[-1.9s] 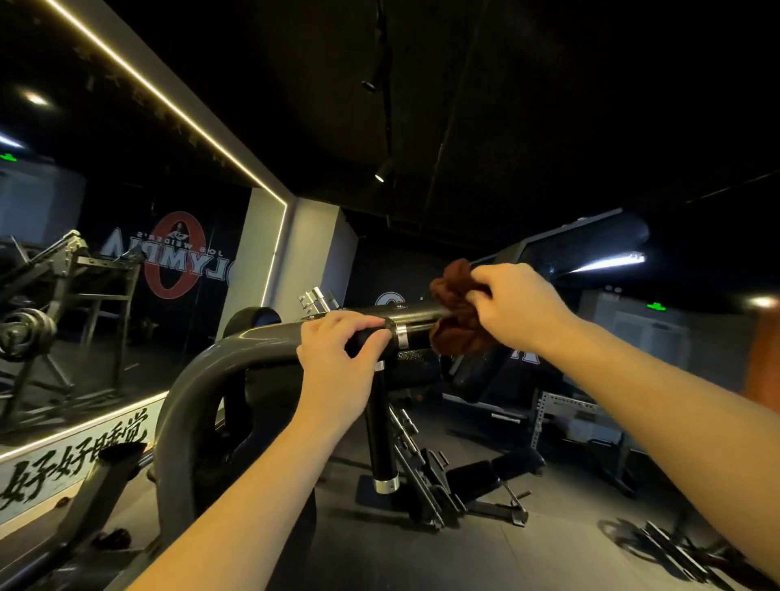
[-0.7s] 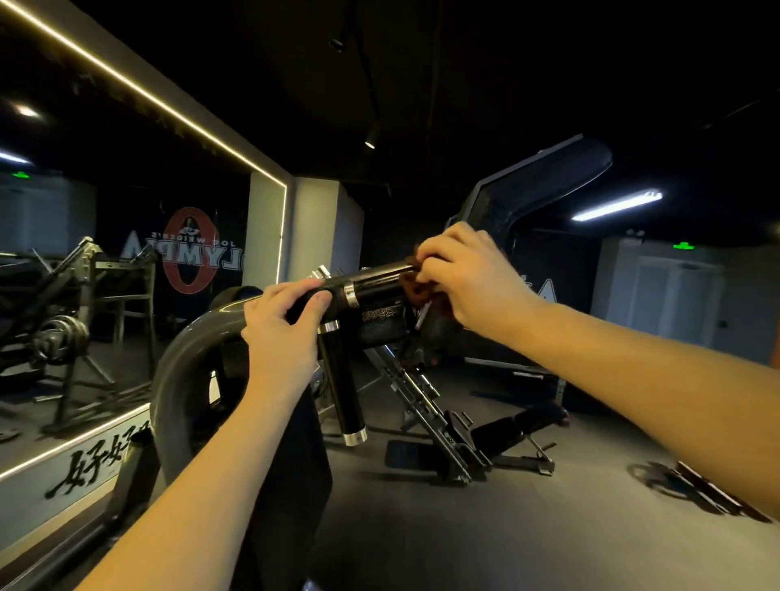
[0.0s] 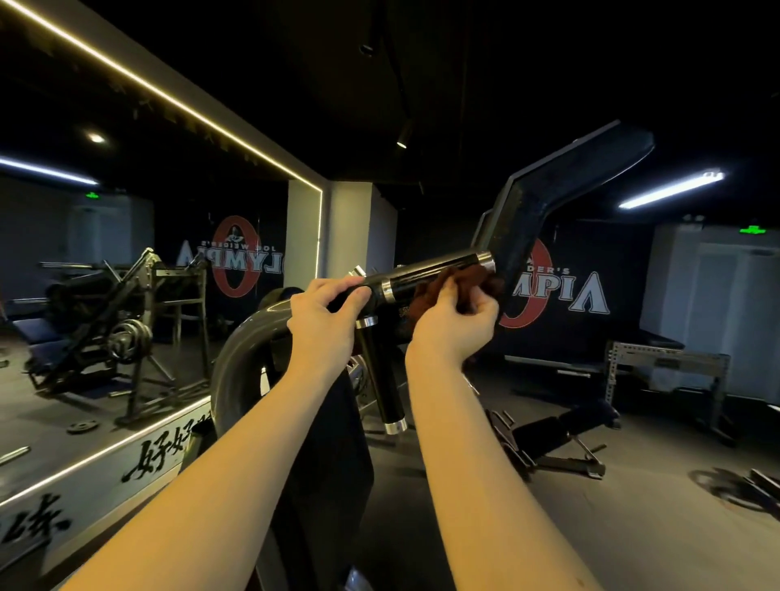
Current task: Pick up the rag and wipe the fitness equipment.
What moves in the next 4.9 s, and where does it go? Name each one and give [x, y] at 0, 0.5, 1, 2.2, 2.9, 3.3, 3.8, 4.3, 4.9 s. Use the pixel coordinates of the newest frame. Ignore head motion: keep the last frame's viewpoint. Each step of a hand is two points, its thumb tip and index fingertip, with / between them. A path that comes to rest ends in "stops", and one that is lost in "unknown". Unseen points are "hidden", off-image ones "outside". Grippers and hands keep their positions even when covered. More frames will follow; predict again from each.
reddish-brown rag: [448, 294] [403, 328] [379, 296] [333, 383] [317, 290] [347, 272] [298, 370] [237, 590] outside
left hand: [365, 286]/[368, 275] [362, 287]/[371, 272] [337, 308]/[333, 291] [298, 343]/[299, 333] [317, 288]/[319, 278] [358, 272]/[362, 265] [302, 340]/[311, 334] [257, 536]/[253, 552] outside
right hand: [454, 283]/[473, 279] [402, 317]/[406, 296] [352, 275]/[353, 285] [332, 370]/[316, 353] [358, 347]/[362, 340] [363, 345]/[368, 343] [359, 346]/[365, 339] [281, 526]/[285, 513] outside

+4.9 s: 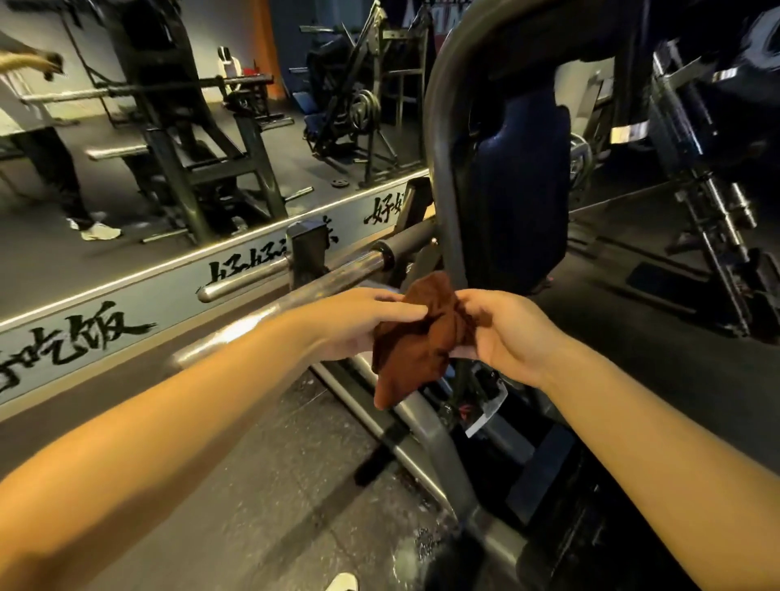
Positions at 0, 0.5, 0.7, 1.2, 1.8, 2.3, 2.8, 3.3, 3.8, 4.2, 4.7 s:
reddish-brown rag: [420, 338] [422, 343] [433, 275] [418, 21] outside [448, 57] [433, 84] [481, 19] [470, 8] [479, 12] [493, 4]
left hand: [426, 317]/[430, 316] [434, 312]/[425, 319] [421, 250]/[422, 250] outside [456, 24]/[461, 32] [427, 80]/[437, 76] [431, 105]/[433, 91] [431, 79]/[442, 73] [439, 43]/[453, 39] [451, 23]/[461, 16] outside
right hand: [462, 310]/[428, 309] [452, 348]/[438, 332] [457, 273]/[438, 255] outside outside [441, 50]/[439, 52] [426, 89]/[423, 79] [460, 20]/[483, 27] [495, 32]/[454, 5] [471, 9]/outside [498, 24]/outside

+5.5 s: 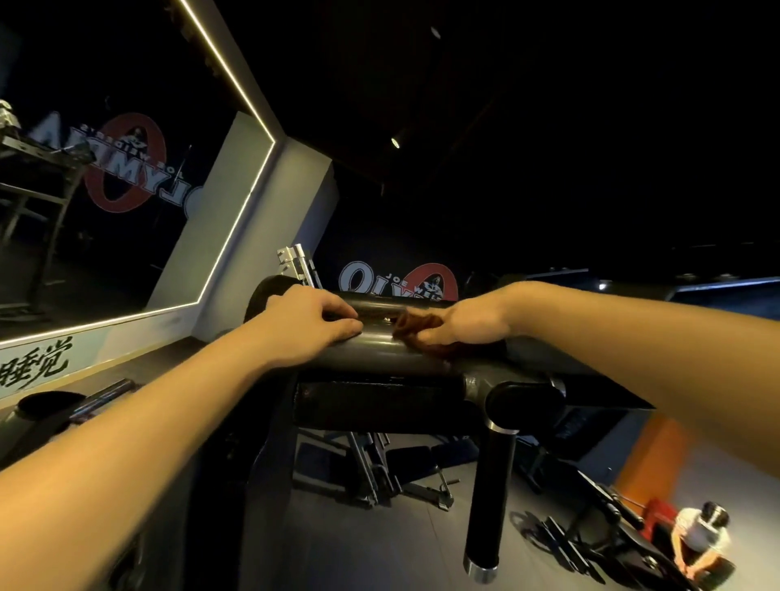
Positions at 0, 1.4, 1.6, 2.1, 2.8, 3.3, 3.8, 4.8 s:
reddish-brown rag: [420, 327] [587, 304] [638, 263] [683, 263] [573, 339] [450, 327] [334, 335] outside
left hand: [362, 318]/[362, 314] [540, 333]/[523, 328] [563, 338]/[540, 334] [566, 339]/[555, 330] [511, 334]/[496, 328] [346, 326]/[350, 311] [247, 349]/[252, 329] outside
right hand: [415, 338]/[421, 338] [599, 310]/[594, 295] [636, 266]/[660, 271] [682, 263]/[695, 273] [548, 324]/[570, 342] [446, 332]/[446, 344] [345, 347]/[326, 307] outside

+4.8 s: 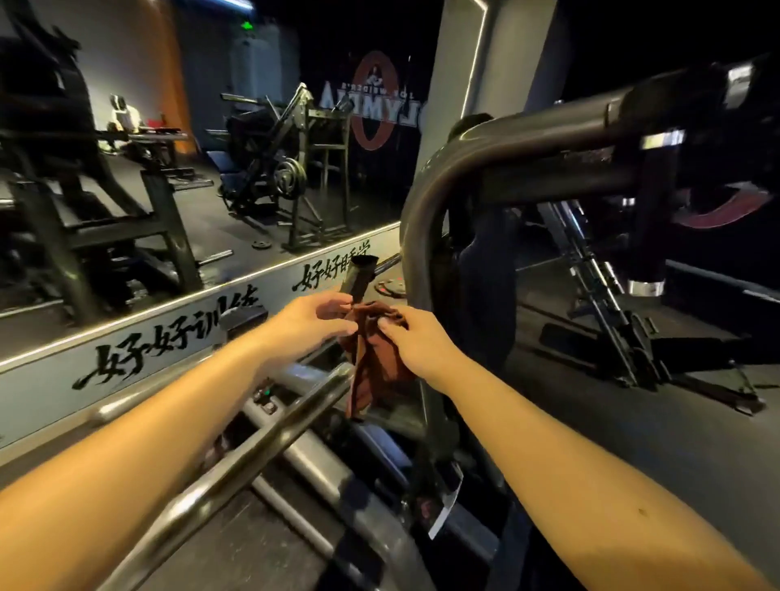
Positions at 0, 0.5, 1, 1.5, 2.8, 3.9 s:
reddish-brown rag: [374, 356] [231, 535] [21, 468] [122, 372] [424, 174] [398, 243]
left hand: [352, 332]/[356, 306] [225, 476]/[223, 487] [11, 419]/[26, 428] [126, 324]/[119, 330] [416, 170]/[433, 156] [397, 241]/[409, 227]
right hand: [382, 322]/[372, 321] [242, 455]/[265, 452] [78, 442]/[62, 449] [145, 340]/[132, 337] [428, 198]/[431, 191] [406, 237]/[422, 228]

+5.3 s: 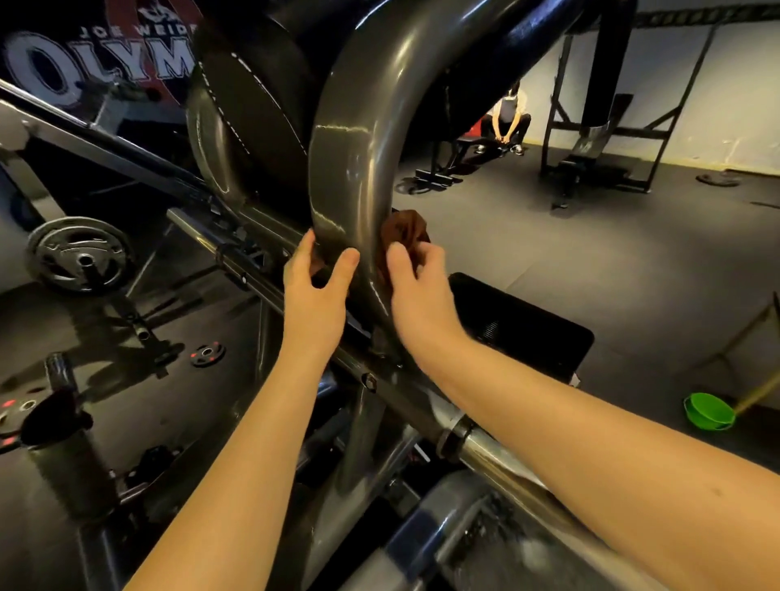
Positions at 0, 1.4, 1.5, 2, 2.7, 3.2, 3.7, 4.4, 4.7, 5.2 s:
reddish-brown rag: [405, 234] [431, 369] [435, 348] [438, 354] [433, 389] [449, 373] [444, 369] [434, 356] [421, 304] [418, 325]
left hand: [356, 249]/[318, 227] [398, 331]/[378, 324] [397, 331]/[377, 326] [395, 331]/[379, 329] [392, 332]/[371, 327] [396, 329]/[366, 324] [397, 329]/[370, 325] [401, 327]/[374, 332] [386, 312]/[367, 314] [363, 305]/[357, 303]
right hand: [393, 243]/[402, 240] [433, 346]/[428, 356] [424, 336]/[428, 345] [428, 353]/[433, 350] [437, 400]/[438, 377] [449, 381]/[460, 359] [440, 385]/[438, 370] [426, 360]/[429, 358] [415, 300]/[411, 296] [409, 335]/[413, 329]

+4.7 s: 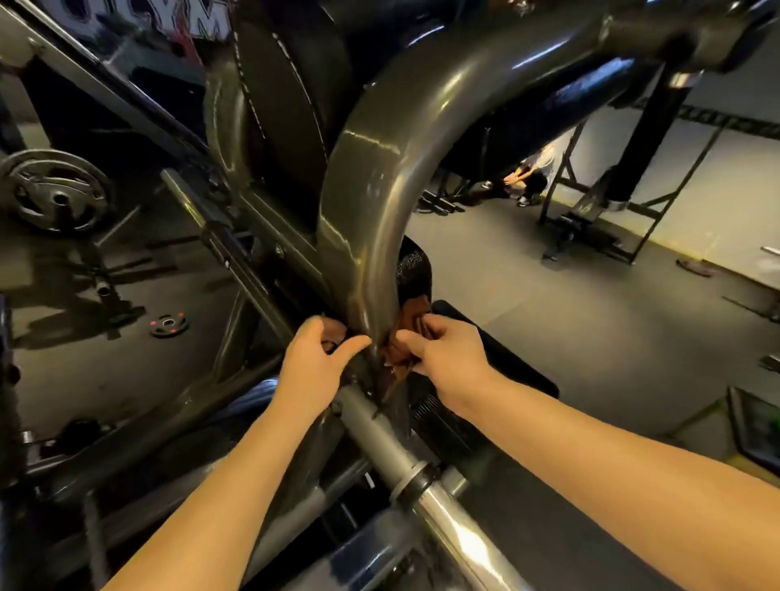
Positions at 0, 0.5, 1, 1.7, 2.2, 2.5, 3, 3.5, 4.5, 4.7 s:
reddish-brown rag: [406, 339] [397, 360] [345, 416] [312, 460] [266, 521] [280, 500] [328, 492] [329, 474] [298, 338] [309, 358]
left hand: [367, 339]/[347, 335] [345, 328]/[339, 323] [358, 419]/[355, 405] [291, 458]/[312, 432] [306, 475]/[303, 470] [280, 465]/[287, 452] [325, 459]/[318, 465] [323, 446]/[329, 455] [299, 337]/[311, 317] [306, 367]/[325, 336]
right hand: [400, 334]/[397, 328] [386, 368]/[391, 363] [367, 418]/[341, 411] [350, 450]/[332, 427] [284, 507]/[298, 433] [298, 490]/[292, 479] [347, 448]/[337, 455] [350, 459]/[352, 439] [352, 422]/[357, 387] [357, 419]/[361, 383]

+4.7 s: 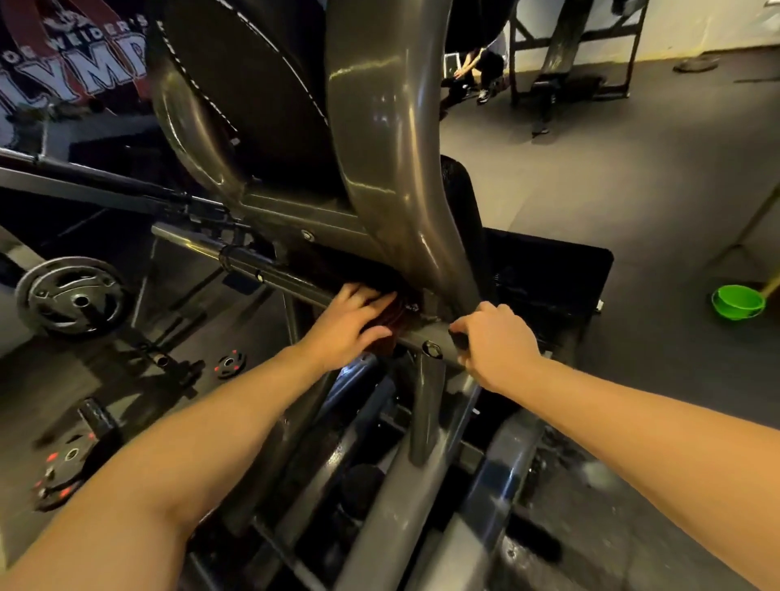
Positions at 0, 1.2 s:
reddish-brown rag: [386, 320] [356, 309]
left hand: [389, 329]/[389, 296] [349, 329]/[352, 286]

